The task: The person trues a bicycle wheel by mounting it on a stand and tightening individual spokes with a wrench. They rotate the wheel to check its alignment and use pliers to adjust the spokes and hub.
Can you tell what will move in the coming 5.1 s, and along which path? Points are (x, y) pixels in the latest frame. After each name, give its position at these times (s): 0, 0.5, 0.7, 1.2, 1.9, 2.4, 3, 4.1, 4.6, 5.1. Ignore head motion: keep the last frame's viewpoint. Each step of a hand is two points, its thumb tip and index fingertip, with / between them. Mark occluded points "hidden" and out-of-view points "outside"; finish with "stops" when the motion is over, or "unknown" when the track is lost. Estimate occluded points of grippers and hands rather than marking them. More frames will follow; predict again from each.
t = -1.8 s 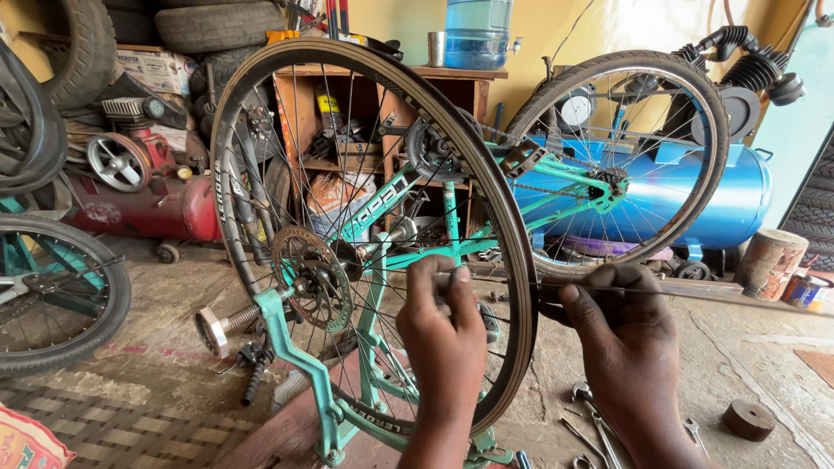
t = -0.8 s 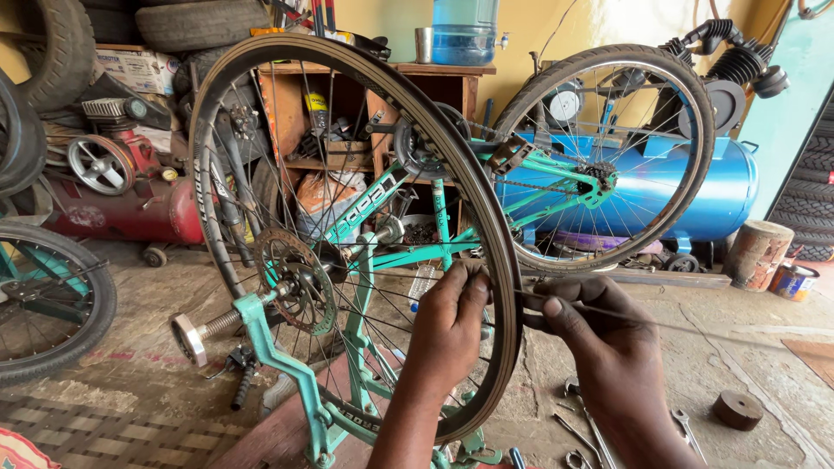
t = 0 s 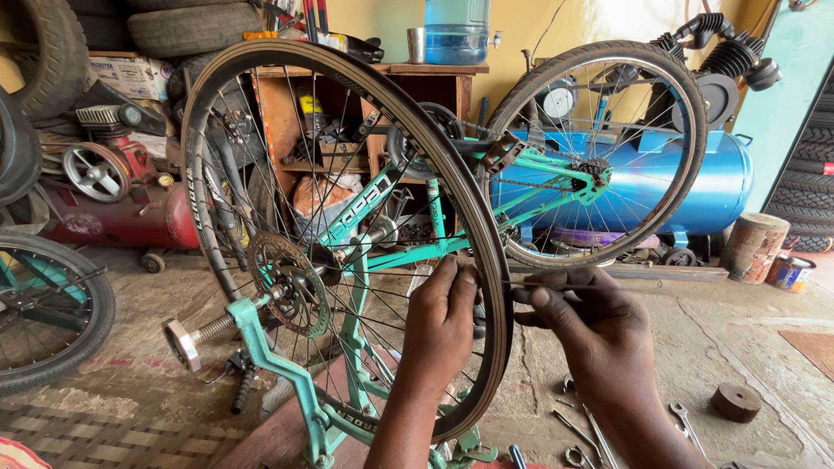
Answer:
long straight metal spoke: (645, 290) (646, 292) (654, 294) (652, 296) (648, 303) (642, 304) (644, 304) (653, 285) (656, 294) (656, 304)
right hand: (540, 295)/(538, 284) (541, 288)/(540, 277) (541, 288)/(541, 277) (541, 283)/(541, 284) (545, 281)/(535, 289) (539, 292)/(533, 292) (537, 295)/(533, 297) (571, 282)/(570, 297) (576, 294)/(571, 292) (573, 296)/(569, 305)

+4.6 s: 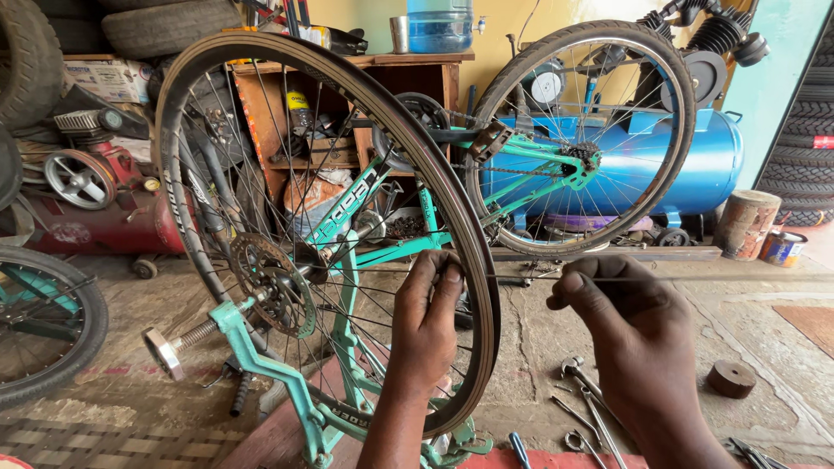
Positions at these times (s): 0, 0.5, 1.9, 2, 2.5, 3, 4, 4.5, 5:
long straight metal spoke: (652, 279) (651, 289) (654, 283) (655, 278) (654, 282) (656, 266) (674, 272) (660, 283) (653, 286)
left hand: (456, 265)/(467, 273) (454, 269)/(469, 276) (457, 268)/(467, 275) (456, 267)/(467, 273) (455, 267)/(465, 274) (455, 265)/(465, 273) (518, 279)/(529, 265) (454, 272)/(467, 272) (448, 269)/(461, 275)
right hand: (570, 283)/(565, 281) (567, 285)/(563, 294) (561, 279)/(561, 290) (561, 284)/(560, 288) (561, 277)/(557, 283) (560, 268)/(560, 295) (558, 273)/(552, 269) (564, 283)/(564, 282) (576, 287)/(567, 285)

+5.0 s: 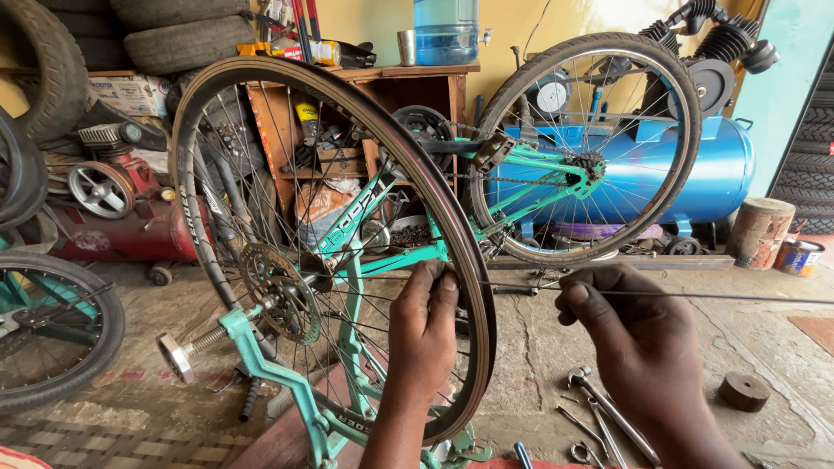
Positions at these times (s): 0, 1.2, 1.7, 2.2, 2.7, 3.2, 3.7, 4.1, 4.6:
tireless bicycle wheel with disc rotor: (332, 253) (386, 257) (491, 253) (489, 256) (509, 256) (502, 258) (503, 256) (500, 253) (509, 251)
left hand: (450, 276)/(463, 281) (480, 290)/(488, 288) (548, 271)/(525, 266) (541, 264)/(491, 205) (570, 296)/(573, 279) (558, 293)/(557, 287) (556, 292)/(574, 293) (543, 289)/(566, 296) (567, 298)/(585, 274)
right hand: (575, 294)/(567, 293) (576, 267)/(575, 257) (554, 295)/(562, 286) (537, 320)/(527, 308) (545, 306)/(526, 298) (541, 305)/(532, 295) (538, 302)/(530, 302) (539, 312)/(532, 305) (539, 292)/(534, 300)

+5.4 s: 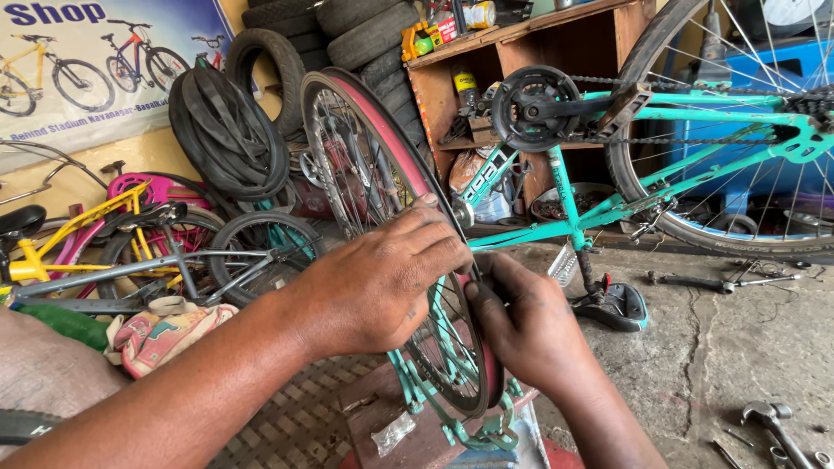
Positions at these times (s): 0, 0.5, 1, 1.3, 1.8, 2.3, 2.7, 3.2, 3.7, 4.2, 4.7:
tireless bicycle wheel with disc rotor: (400, 244) (400, 242) (399, 247) (398, 249) (389, 238) (365, 232) (342, 259) (341, 348) stops
left hand: (418, 293)/(466, 257) (419, 282)/(459, 255) (412, 248)/(440, 233) (399, 218)/(419, 213) (434, 260)/(370, 206) (443, 410)/(414, 400) (407, 422)/(408, 404) (362, 440)/(370, 441) outside outside outside
right hand: (472, 294)/(467, 274) (470, 281)/(469, 279) (470, 304)/(462, 244) (470, 339)/(469, 282) (495, 311)/(498, 299) (435, 313)/(431, 305) (369, 332)/(377, 331) (521, 353)/(523, 359) outside outside outside

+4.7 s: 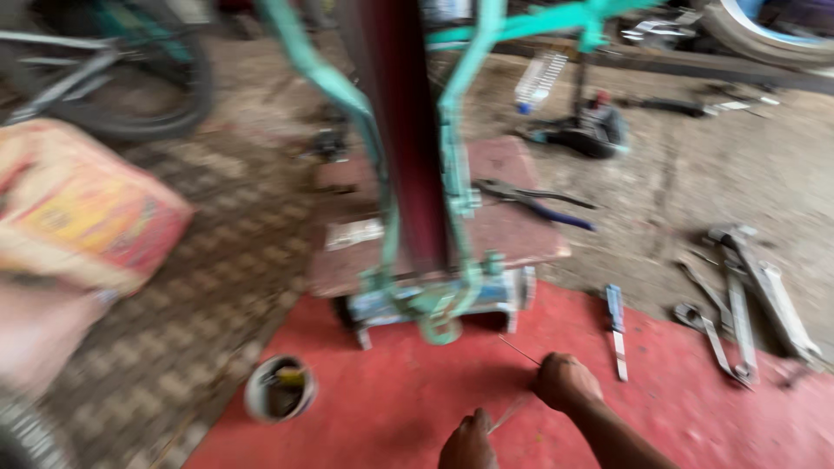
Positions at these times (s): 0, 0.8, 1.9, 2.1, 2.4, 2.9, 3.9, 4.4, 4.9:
long straight metal spoke: (524, 353) (305, 343) hidden hidden hidden hidden hidden hidden hidden
old thin metal spoke: (508, 412) hidden (183, 428) (183, 428) (183, 428) hidden hidden hidden hidden
old thin metal spoke: (503, 416) hidden hidden (213, 393) (208, 398) hidden hidden hidden hidden
left hand: (481, 434)/(481, 413) (242, 453)/(246, 442) (267, 416)/(276, 423) (269, 424)/(270, 424) (271, 421)/(268, 423) (365, 346)/(368, 345) unknown
right hand: (533, 381)/(548, 376) (314, 372)/(313, 377) (474, 400)/(474, 398) (439, 402)/(439, 402) (361, 409)/(368, 405) (376, 380)/(381, 349) (613, 102)/(612, 91) (698, 147)/(698, 142) (687, 320)/(680, 318)

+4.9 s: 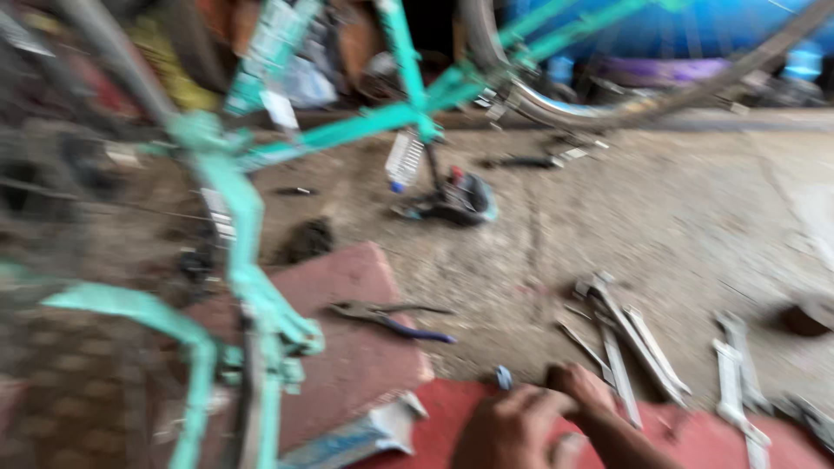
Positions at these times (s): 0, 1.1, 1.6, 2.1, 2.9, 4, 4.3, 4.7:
tireless bicycle wheel with disc rotor: (117, 221) outside outside outside outside (24, 231) outside outside
round metal spoke wrench: hidden (138, 208) outside hidden outside outside outside outside
left hand: (568, 446)/(562, 405) outside outside outside unknown
right hand: (556, 381)/(552, 377) (139, 218)/(138, 197) outside unknown

